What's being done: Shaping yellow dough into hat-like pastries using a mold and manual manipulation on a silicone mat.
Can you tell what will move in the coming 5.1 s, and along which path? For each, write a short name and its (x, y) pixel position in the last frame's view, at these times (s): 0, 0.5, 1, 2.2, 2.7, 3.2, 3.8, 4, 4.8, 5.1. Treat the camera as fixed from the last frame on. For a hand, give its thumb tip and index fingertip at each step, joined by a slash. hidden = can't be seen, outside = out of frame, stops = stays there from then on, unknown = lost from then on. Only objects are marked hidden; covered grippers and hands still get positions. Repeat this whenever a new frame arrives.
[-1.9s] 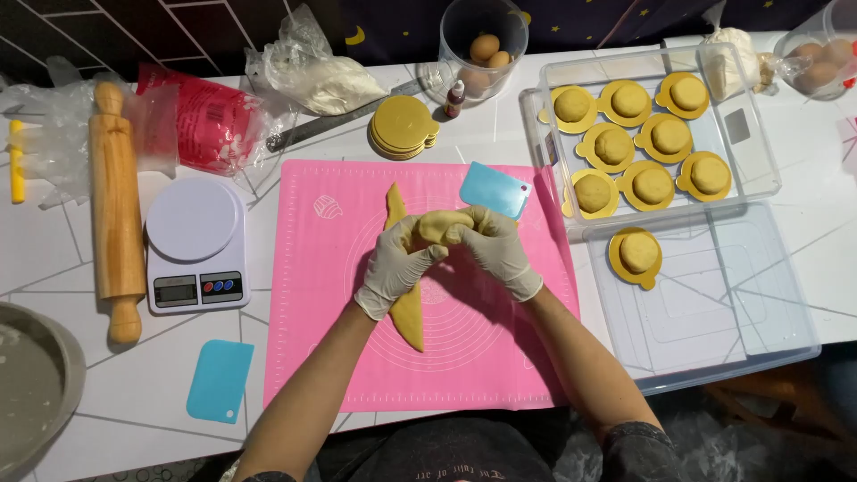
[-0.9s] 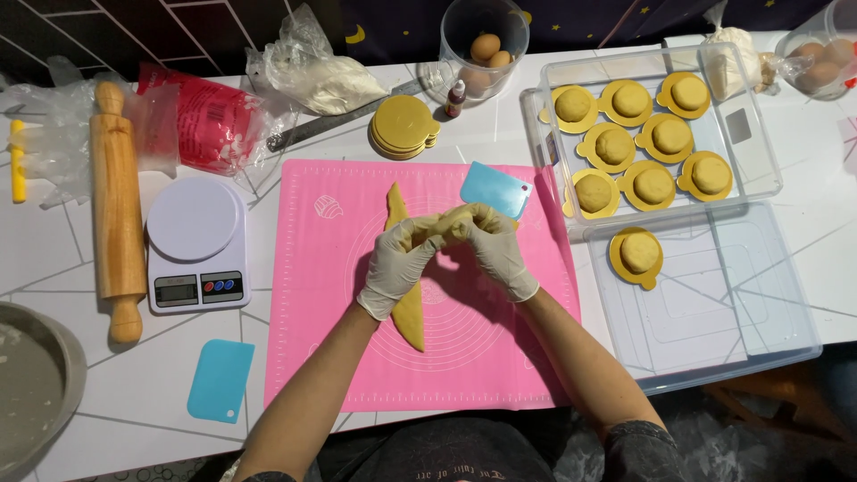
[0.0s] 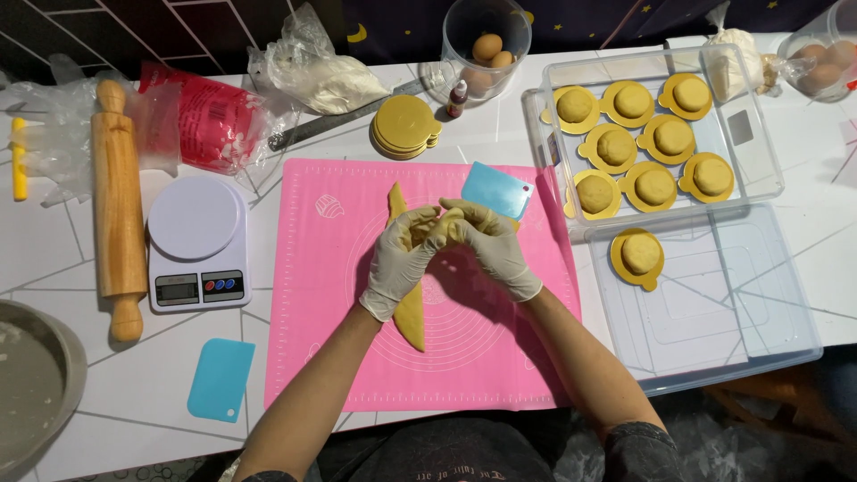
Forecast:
left hand: (448, 235)/(434, 211) (439, 229)/(443, 233) (438, 225)/(439, 229) (443, 224)/(443, 217) (437, 229)/(433, 223) (437, 230)/(426, 216) (439, 233)/(434, 214) (426, 221)/(426, 210) (435, 234)/(424, 214) (427, 227)/(424, 211)
right hand: (446, 215)/(447, 198) (450, 213)/(450, 199) (433, 228)/(436, 207) (430, 230)/(432, 207) (434, 255)/(443, 198) (425, 247)/(430, 219) (432, 256)/(438, 238) (426, 252)/(432, 240) (438, 235)/(415, 228) (429, 244)/(426, 225)

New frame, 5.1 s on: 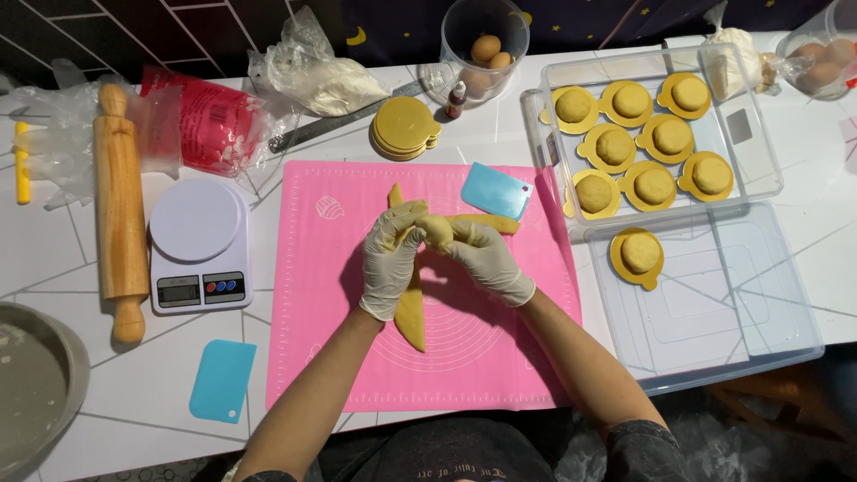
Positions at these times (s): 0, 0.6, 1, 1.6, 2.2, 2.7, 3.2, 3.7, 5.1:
left hand: (427, 227)/(424, 211) (444, 234)/(442, 211) (435, 241)/(455, 216) (456, 257)/(443, 221) (419, 236)/(421, 233) (451, 254)/(448, 204) (457, 249)/(459, 227) (442, 240)/(447, 217) (460, 246)/(439, 203)
right hand: (429, 244)/(426, 225) (426, 264)/(434, 247) (438, 248)/(443, 253) (430, 253)/(424, 248) (432, 250)/(442, 227) (435, 235)/(437, 234) (437, 240)/(429, 245) (445, 243)/(432, 238) (443, 217)/(437, 229)

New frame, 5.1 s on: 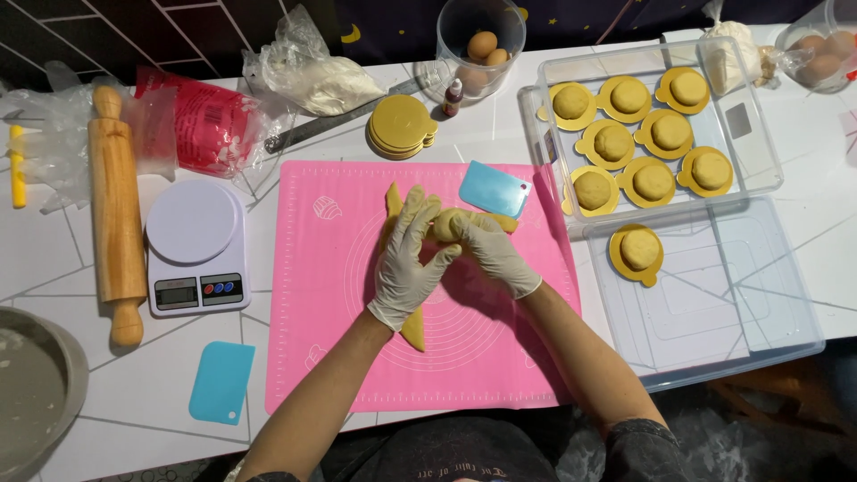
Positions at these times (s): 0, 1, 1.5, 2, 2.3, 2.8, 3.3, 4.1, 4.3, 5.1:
round lump of yellow dough: (449, 225) (465, 247) (475, 256) (446, 265) (456, 268) (472, 274) (455, 274) (468, 273) (460, 273) (444, 275)
left hand: (459, 244)/(437, 202) (451, 250)/(455, 210) (455, 239)/(451, 194) (432, 225)/(436, 178) (467, 301)/(464, 281) (430, 223)/(426, 170) (416, 215)/(415, 166) (457, 238)/(442, 185) (438, 254)/(442, 184) (403, 248)/(415, 163)
right hand: (442, 215)/(436, 227) (469, 205)/(450, 177) (488, 201)/(460, 165) (458, 238)/(431, 206) (488, 200)/(462, 175) (508, 211)/(475, 163) (490, 240)/(456, 187) (488, 216)/(476, 164) (485, 217)/(461, 179) (466, 236)/(422, 217)

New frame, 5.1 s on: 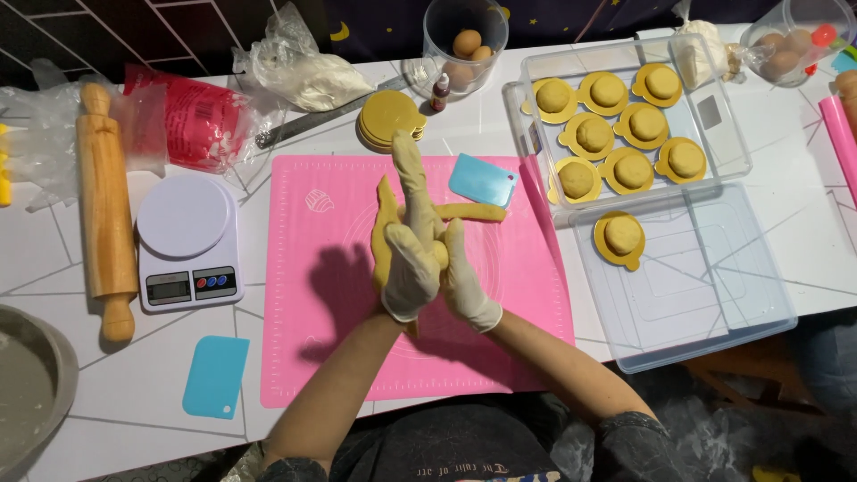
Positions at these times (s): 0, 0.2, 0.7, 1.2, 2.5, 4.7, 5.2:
round lump of yellow dough: (438, 254) (435, 250) (445, 253) (466, 237) (442, 243) (432, 254) (443, 254)
left hand: (399, 222)/(407, 144) (410, 187)/(409, 134) (411, 226)/(426, 148) (462, 243)/(457, 178) (428, 192)/(413, 152) (385, 212)/(392, 148) (446, 240)/(449, 180)
right hand: (457, 218)/(415, 204) (472, 234)/(439, 197) (464, 214)/(441, 184) (494, 187)/(464, 147) (477, 205)/(440, 168) (449, 217)/(427, 191) (477, 188)/(444, 155)

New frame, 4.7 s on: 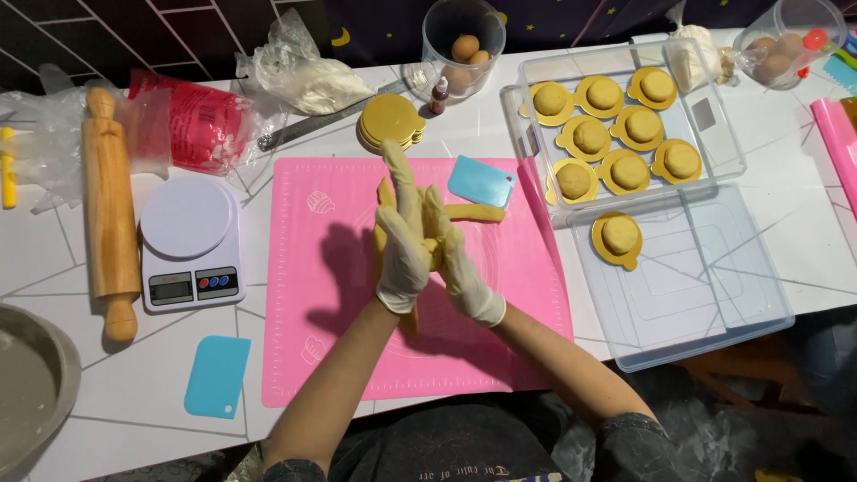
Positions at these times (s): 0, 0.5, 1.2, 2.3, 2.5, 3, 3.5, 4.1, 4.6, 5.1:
round lump of yellow dough: (431, 253) (442, 252) (458, 251) (429, 248) (444, 249) (426, 249) (445, 252) (459, 243) (449, 243) (435, 249)
left hand: (384, 210)/(392, 149) (445, 238)/(447, 179) (441, 233)/(449, 183) (386, 191)/(388, 130) (417, 206)/(419, 156) (379, 194)/(386, 136) (435, 211)/(436, 160) (445, 227)/(450, 171) (429, 193)/(430, 149) (414, 189)/(413, 138)
right hand: (448, 217)/(426, 191) (475, 188)/(442, 155) (504, 184)/(466, 141) (451, 214)/(419, 192) (476, 205)/(441, 171) (456, 204)/(434, 163) (463, 195)/(435, 169) (492, 184)/(460, 141) (502, 173)/(465, 151) (474, 215)/(438, 183)

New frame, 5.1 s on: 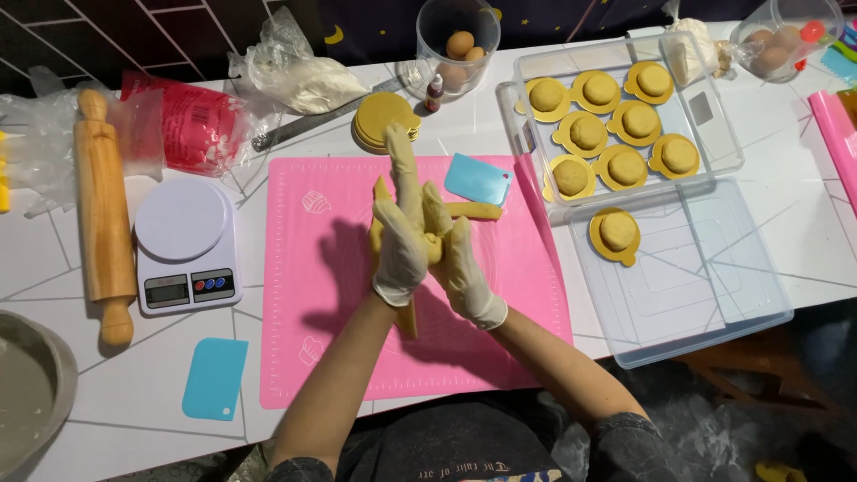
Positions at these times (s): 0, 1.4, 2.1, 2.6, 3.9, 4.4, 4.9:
round lump of yellow dough: (431, 248) (432, 258) (434, 259) (454, 247) (431, 207) (422, 204) (430, 206)
left hand: (409, 188)/(407, 136) (387, 219)/(389, 146) (409, 227)/(423, 157) (423, 223)/(436, 164) (448, 222)/(424, 203) (429, 204)/(417, 190) (424, 202)/(416, 194)
right hand: (470, 213)/(433, 181) (458, 211)/(425, 183) (447, 216)/(423, 194) (490, 183)/(445, 147) (453, 190)/(433, 173) (431, 204)/(427, 186) (411, 219)/(419, 196)

